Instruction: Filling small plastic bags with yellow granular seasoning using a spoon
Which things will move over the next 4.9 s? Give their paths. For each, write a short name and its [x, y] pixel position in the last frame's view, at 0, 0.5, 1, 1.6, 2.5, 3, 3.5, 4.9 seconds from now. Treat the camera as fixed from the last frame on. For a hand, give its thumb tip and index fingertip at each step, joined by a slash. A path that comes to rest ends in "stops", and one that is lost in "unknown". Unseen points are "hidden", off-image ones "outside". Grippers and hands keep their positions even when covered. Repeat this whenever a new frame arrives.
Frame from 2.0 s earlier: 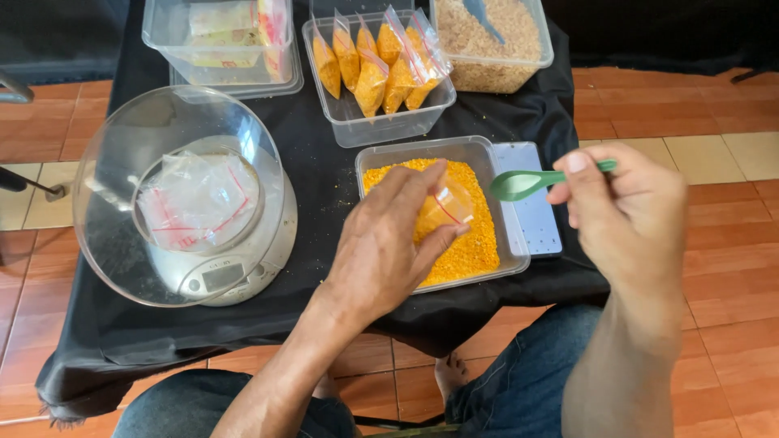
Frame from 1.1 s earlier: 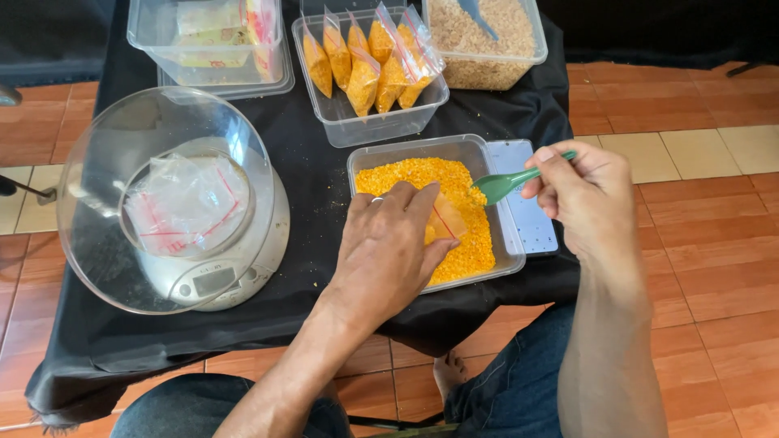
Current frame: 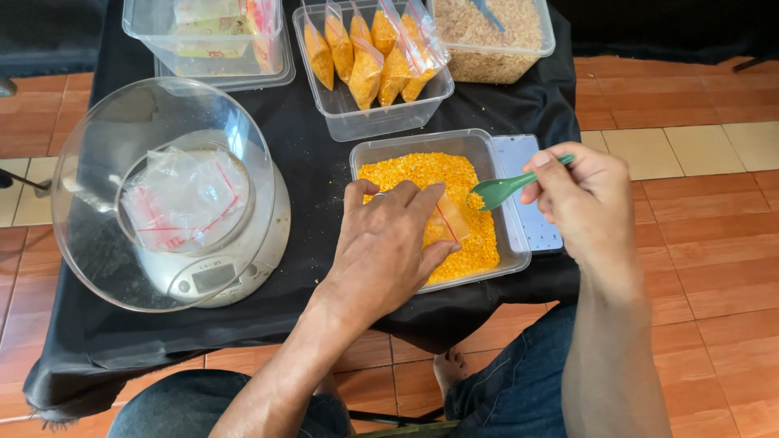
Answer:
green plastic spoon: [516, 183] [503, 187] [485, 193] [522, 175] [487, 203] [511, 182] [522, 174] [527, 180]
left hand: [457, 245]/[440, 192] [456, 243]/[438, 187] [456, 241]/[434, 186] [454, 240]/[432, 184] [454, 237]/[435, 181] [454, 234]/[434, 182] [453, 232]/[435, 178] [456, 239]/[436, 167]
right hand: [536, 155]/[526, 172] [523, 172]/[509, 184] [494, 179]/[495, 194] [549, 147]/[534, 164] [507, 176]/[502, 192] [539, 149]/[526, 170] [547, 149]/[534, 158] [557, 146]/[544, 167]

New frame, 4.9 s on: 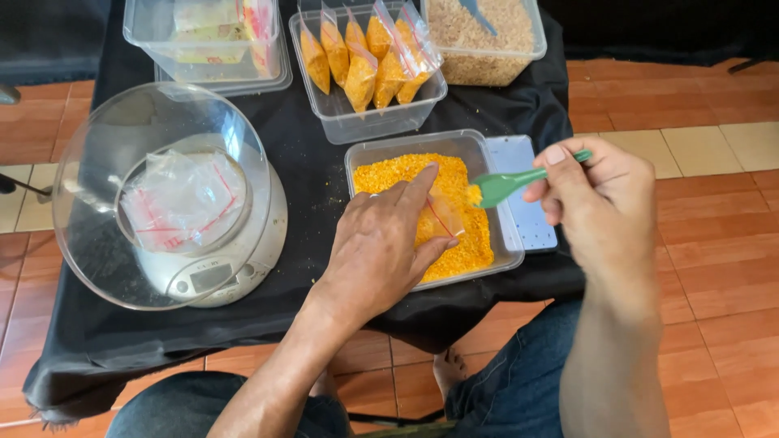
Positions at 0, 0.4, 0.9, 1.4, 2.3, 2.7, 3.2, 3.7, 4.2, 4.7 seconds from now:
green plastic spoon: [521, 180] [527, 195] [491, 186] [520, 172] [478, 184] [517, 167] [509, 179] [488, 191] [470, 187] [462, 179]
small clear zip bag: [441, 220] [441, 219] [440, 215] [438, 214] [432, 203] [436, 208] [435, 209] [436, 210] [437, 205] [432, 203]
left hand: [452, 239]/[432, 168] [454, 239]/[434, 169] [454, 235]/[432, 167] [452, 235]/[430, 163] [443, 222]/[420, 154] [448, 229]/[425, 159] [447, 230]/[427, 160] [448, 230]/[427, 159] [448, 227]/[425, 158] [441, 218]/[422, 150]
right hand: [549, 147]/[538, 167] [551, 170]/[536, 178] [511, 161]/[499, 182] [548, 142]/[538, 160] [495, 162]/[484, 176] [547, 139]/[532, 152] [526, 161]/[522, 168] [513, 171]/[512, 184] [488, 167]/[481, 169] [468, 167]/[468, 169]

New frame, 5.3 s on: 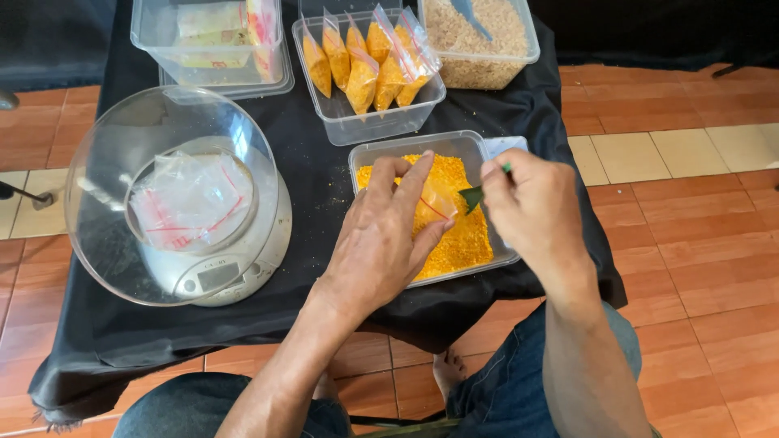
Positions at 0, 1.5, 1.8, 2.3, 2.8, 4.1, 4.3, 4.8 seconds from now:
green plastic spoon: [478, 191] [475, 203] [506, 187] [471, 197] [501, 196] [525, 191] [488, 199] [491, 197]
small clear zip bag: [433, 204] [430, 210] [431, 211] [429, 219] [419, 210] [433, 213] stops
left hand: [448, 219]/[428, 155] [452, 229]/[428, 155] [456, 231]/[438, 149] [457, 238]/[437, 155] [443, 237]/[432, 147] [452, 236]/[437, 160] stops
right hand: [486, 165]/[481, 183] [479, 180]/[480, 203] [525, 161]/[511, 176] [490, 183]/[478, 190] [512, 177]/[505, 196] [544, 168]/[531, 178] [500, 175]/[492, 188] [497, 172]/[492, 193]

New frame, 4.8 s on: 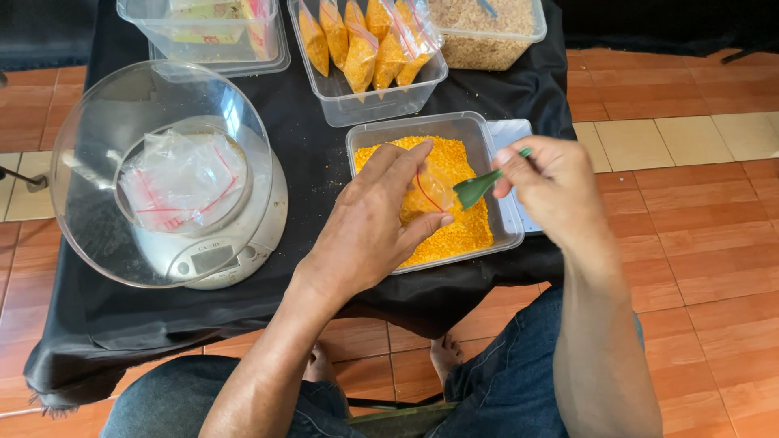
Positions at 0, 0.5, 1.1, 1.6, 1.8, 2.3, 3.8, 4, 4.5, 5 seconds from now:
green plastic spoon: [488, 180] [531, 170] [528, 187] [494, 191] [515, 178] [489, 176] [483, 176] [516, 163] [526, 174] [513, 169]
left hand: [447, 216]/[431, 143] [447, 221]/[432, 149] [451, 220]/[437, 158] [450, 220]/[438, 159] [449, 219]/[436, 157] [451, 222]/[441, 160] [455, 220]/[443, 160] [447, 212]/[437, 154] [440, 207]/[424, 138] [454, 221]/[438, 154]
right hand: [495, 154]/[490, 176] [559, 134]/[545, 151] [549, 163]/[533, 174] [501, 163]/[496, 188] [533, 147]/[522, 162] [511, 152]/[500, 165] [505, 159]/[495, 164] [551, 146]/[535, 148] [547, 149]/[535, 165] [534, 141]/[522, 157]

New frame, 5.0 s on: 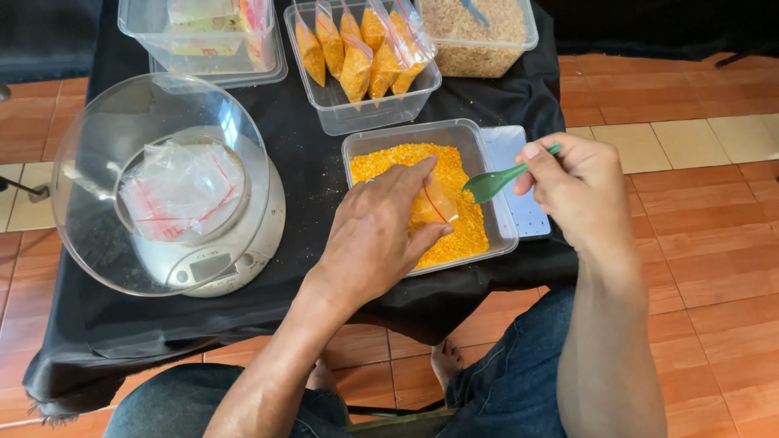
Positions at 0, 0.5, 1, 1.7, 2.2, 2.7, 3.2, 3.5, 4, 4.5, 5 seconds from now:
green plastic spoon: [506, 175] [466, 185] [482, 193] [497, 179] [509, 172] [485, 178] [532, 168] [509, 180] [513, 173] [460, 191] [474, 195]
small clear zip bag: [433, 204] [430, 210] [433, 202] [435, 205] [435, 205] [433, 205] [415, 201] [417, 198] [437, 199] stops
left hand: [448, 228]/[432, 162] [446, 228]/[432, 155] [447, 227]/[429, 154] [447, 227]/[431, 155] [446, 226]/[428, 155] [450, 226]/[434, 153] [430, 225]/[421, 143] [433, 215]/[411, 127] [445, 221]/[426, 149] [450, 222]/[429, 149] [448, 217]/[428, 155]
right hand: [527, 148]/[515, 164] [484, 171]/[474, 183] [491, 170]/[487, 194] [513, 156]/[503, 171] [530, 145]/[517, 162] [511, 157]/[497, 168] [575, 151]/[554, 156] [527, 160]/[513, 181] [535, 146]/[521, 161] [476, 182]/[462, 189] [484, 173]/[478, 192]

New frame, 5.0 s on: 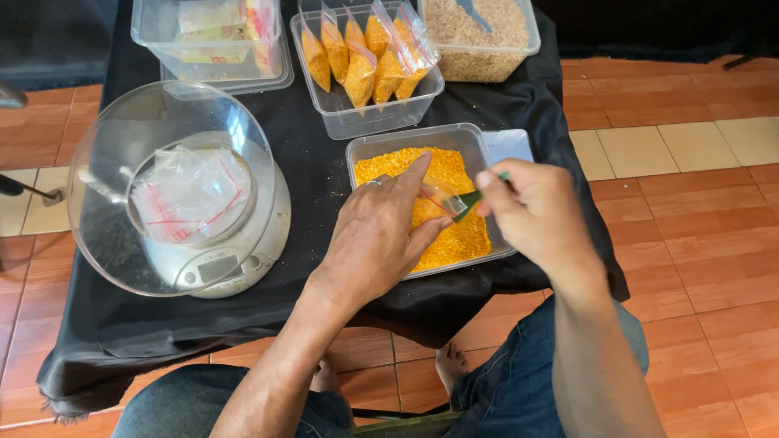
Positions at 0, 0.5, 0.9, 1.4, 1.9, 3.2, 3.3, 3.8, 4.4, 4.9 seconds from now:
green plastic spoon: [473, 197] [520, 169] [506, 174] [501, 187] [485, 178] [514, 174] [489, 181] [534, 161] [501, 184] [466, 184]
left hand: [446, 220]/[427, 158] [445, 219]/[425, 156] [447, 221]/[427, 155] [448, 221]/[427, 157] [449, 220]/[427, 157] [451, 220]/[428, 156] [451, 221]/[429, 156] [449, 220]/[427, 154] [441, 211]/[411, 147] [448, 216]/[420, 154]
right hand: [482, 176]/[477, 195] [545, 138]/[532, 154] [536, 159]/[523, 161] [514, 164]/[504, 185] [510, 163]/[497, 167] [545, 147]/[529, 159] [511, 163]/[497, 171] [564, 140]/[549, 150] [523, 162]/[506, 174] [489, 173]/[472, 174]

